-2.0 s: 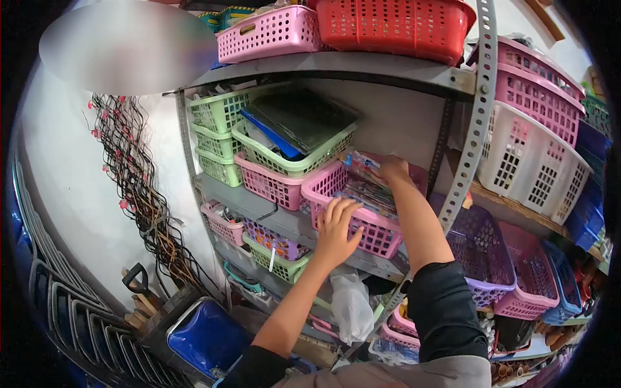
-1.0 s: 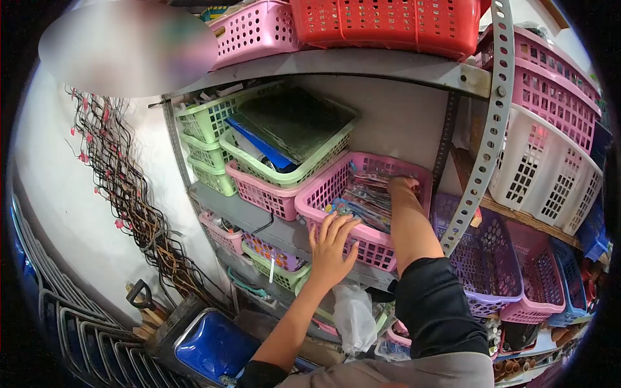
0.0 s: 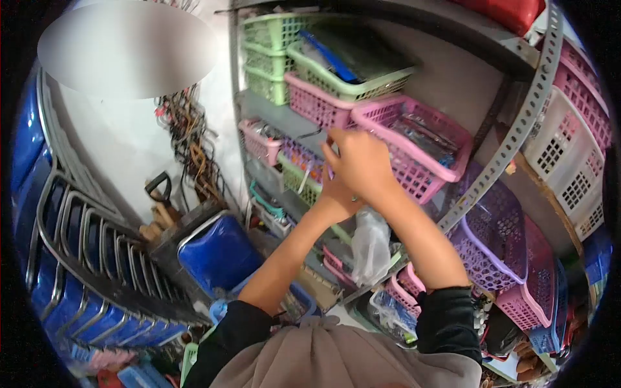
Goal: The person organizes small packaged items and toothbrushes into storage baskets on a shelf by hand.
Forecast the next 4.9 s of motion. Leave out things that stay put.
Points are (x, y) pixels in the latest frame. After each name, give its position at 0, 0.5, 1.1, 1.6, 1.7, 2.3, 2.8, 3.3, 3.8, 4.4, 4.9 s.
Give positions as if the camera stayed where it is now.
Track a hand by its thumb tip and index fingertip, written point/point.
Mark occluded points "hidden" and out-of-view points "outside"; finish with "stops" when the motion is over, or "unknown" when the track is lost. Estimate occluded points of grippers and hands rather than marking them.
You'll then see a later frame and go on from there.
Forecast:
gray fluffy duster: hidden (255, 313) (251, 309) (249, 308) (249, 307) (252, 299) (256, 281) (276, 266) (262, 284) (267, 290) (265, 314)
bunch of blue and green toothbrush packs: hidden (240, 325) (240, 325) (239, 324) (239, 324) (228, 327) (238, 305) (250, 309) (246, 311) (252, 313) (258, 314)
left hand: (365, 198)/(366, 168) (261, 298)/(259, 289) (253, 334)/(242, 328) (252, 334)/(235, 333) (254, 336)/(238, 334) (241, 337)/(232, 334) (239, 323)/(231, 308) (246, 329)/(240, 309) (241, 336)/(235, 314) (247, 344)/(239, 320) (254, 347)/(246, 323)
right hand: (327, 146)/(338, 144) (279, 301)/(284, 297) (286, 326)/(290, 319) (287, 327)/(292, 320) (287, 327)/(291, 319) (292, 323)/(295, 318) (306, 311)/(311, 300) (330, 304)/(336, 292) (329, 309)/(333, 300) (335, 316)/(340, 309) (336, 323)/(340, 315)

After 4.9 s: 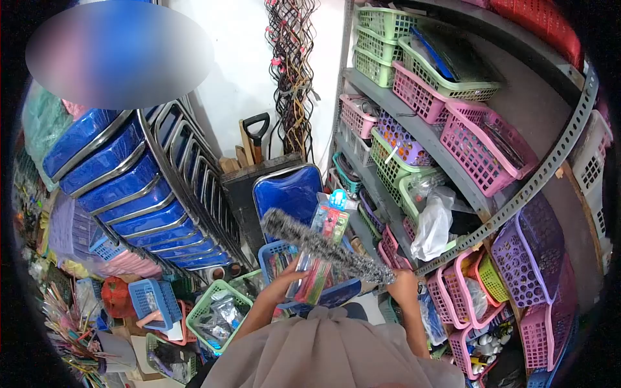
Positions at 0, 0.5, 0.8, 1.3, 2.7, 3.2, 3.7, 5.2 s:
gray fluffy duster: (327, 249) (344, 226) (340, 234) (337, 237) (312, 283) (310, 278) (317, 263) (331, 241)
bunch of blue and green toothbrush packs: (321, 248) (326, 248) (329, 248) (322, 252) (302, 246) (301, 252) (301, 253) (318, 266)
left hand: (307, 274)/(305, 254) (317, 272)/(314, 253) (311, 267)/(324, 265) (304, 272)/(318, 264) (285, 284)/(292, 274) (281, 283)/(293, 274) (283, 277)/(301, 268) (313, 284)/(316, 272)
right hand: (385, 282)/(391, 275) (397, 271)/(401, 261) (399, 270)/(400, 263) (396, 267)/(397, 260) (382, 280)/(381, 271) (381, 283)/(380, 277) (381, 283)/(381, 275) (387, 272)/(390, 266)

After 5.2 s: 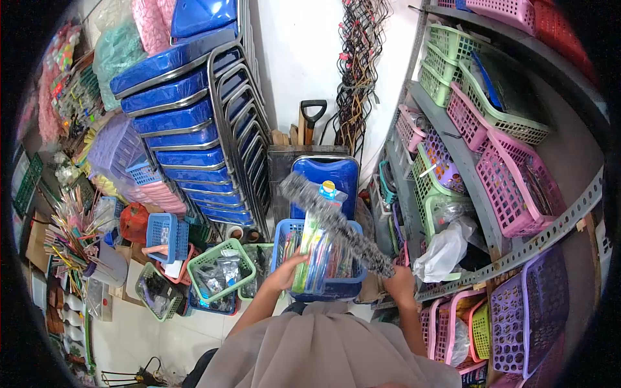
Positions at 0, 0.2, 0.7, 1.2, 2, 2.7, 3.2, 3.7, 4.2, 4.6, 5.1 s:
gray fluffy duster: (340, 225) (321, 248) (346, 229) (353, 225) (318, 255) (314, 263) (322, 236) (301, 268) (313, 233) (336, 210) (320, 242)
bunch of blue and green toothbrush packs: (318, 242) (317, 241) (322, 244) (318, 246) (316, 237) (312, 235) (308, 241) (301, 229) (309, 219) (274, 214) (274, 221)
left hand: (306, 254)/(314, 247) (296, 246)/(314, 249) (296, 240)/(318, 245) (294, 240)/(318, 249) (290, 236)/(315, 242) (285, 238)/(305, 235) (283, 244)/(303, 245) (276, 236)/(292, 234) (283, 219)/(307, 220) (261, 211)/(282, 209) (262, 218)/(281, 217)
right hand: (381, 275)/(386, 270) (376, 282)/(381, 275) (383, 280)/(389, 275) (384, 282)/(388, 274) (377, 283)/(380, 277) (376, 282)/(379, 276) (373, 280)/(374, 273) (365, 280)/(367, 273) (368, 277)/(370, 269) (352, 263)/(360, 263) (337, 272)/(343, 259)

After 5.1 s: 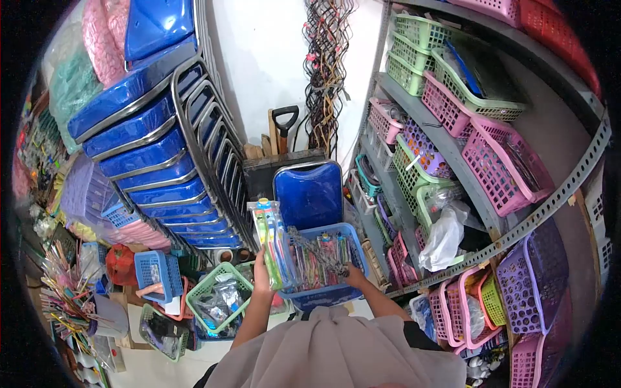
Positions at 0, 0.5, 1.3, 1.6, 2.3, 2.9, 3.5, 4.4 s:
gray fluffy duster: (318, 252) (305, 233) hidden hidden hidden hidden hidden (320, 250)
bunch of blue and green toothbrush packs: (274, 245) (334, 238) (545, 111) (530, 130) (513, 155) (516, 151) (520, 162) (520, 162)
left hand: (263, 246)/(281, 241) (329, 246)/(332, 240) (496, 177)/(504, 157) (501, 168)/(505, 148) (502, 167)/(506, 148) (501, 164)/(506, 148) (478, 178)/(484, 149) (317, 272)/(317, 270)
right hand: (342, 278)/(344, 264) (359, 249)/(352, 253) (541, 147)/(548, 143) (527, 140)/(528, 134) (515, 171)/(518, 172) (507, 170)/(511, 172) (484, 84)/(488, 96) (343, 279)/(349, 274)

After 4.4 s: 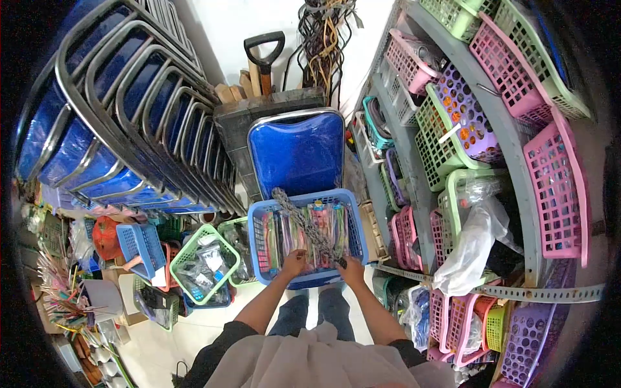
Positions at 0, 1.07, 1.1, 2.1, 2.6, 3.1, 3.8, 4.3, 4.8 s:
gray fluffy duster: (310, 227) (379, 258) (379, 258) (364, 214) (329, 190) (330, 264) (293, 279) (297, 251) (291, 267)
bunch of pink and multicolored toothbrush packs: (322, 231) (323, 231) (323, 231) (287, 239) (261, 271) (292, 294) (273, 296) (250, 294) (247, 280)
left hand: (305, 255)/(305, 251) (338, 247)/(327, 242) (338, 247)/(327, 242) (270, 271)/(272, 250) (256, 305)/(267, 279) (301, 331)/(297, 305) (271, 331)/(273, 296) (189, 298)/(251, 278) (186, 290)/(240, 260)
right hand: (336, 266)/(344, 258) (365, 310)/(370, 310) (366, 311)/(370, 312) (388, 311)/(396, 297) (384, 304)/(392, 288) (419, 307)/(436, 293) (406, 302)/(423, 286) (395, 293)/(409, 278) (386, 306)/(398, 290)

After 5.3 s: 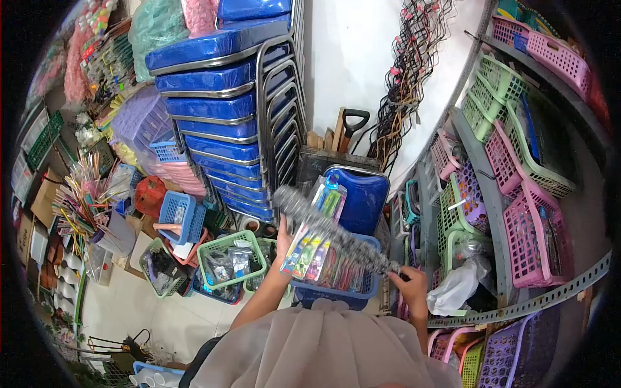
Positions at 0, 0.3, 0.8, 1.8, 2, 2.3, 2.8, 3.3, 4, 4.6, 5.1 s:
gray fluffy duster: (338, 234) (325, 247) (322, 246) (353, 231) (357, 224) (353, 230) (358, 223) (340, 232) (333, 241) (333, 239) (315, 252)
bunch of pink and multicolored toothbrush packs: (314, 231) (314, 226) (311, 221) (334, 234) (334, 241) (328, 241) (320, 242) (318, 236) (320, 229) (316, 230) (311, 226)
left hand: (279, 214)/(318, 215) (284, 212)/(324, 209) (293, 216)/(318, 209) (331, 242)/(328, 222) (332, 246)/(333, 225) (315, 235)/(326, 237) (291, 217)/(322, 227) (286, 216)/(320, 222) (289, 211)/(322, 218) (290, 208)/(326, 209) (291, 210)/(317, 208)
right hand: (388, 278)/(401, 276) (380, 282)/(392, 277) (376, 283)/(386, 277) (399, 271)/(409, 271) (399, 273)/(411, 272) (396, 274)/(409, 275) (396, 273)/(408, 276) (381, 278)/(393, 277) (379, 282)/(392, 281) (374, 284)/(386, 283) (363, 289)/(378, 285)

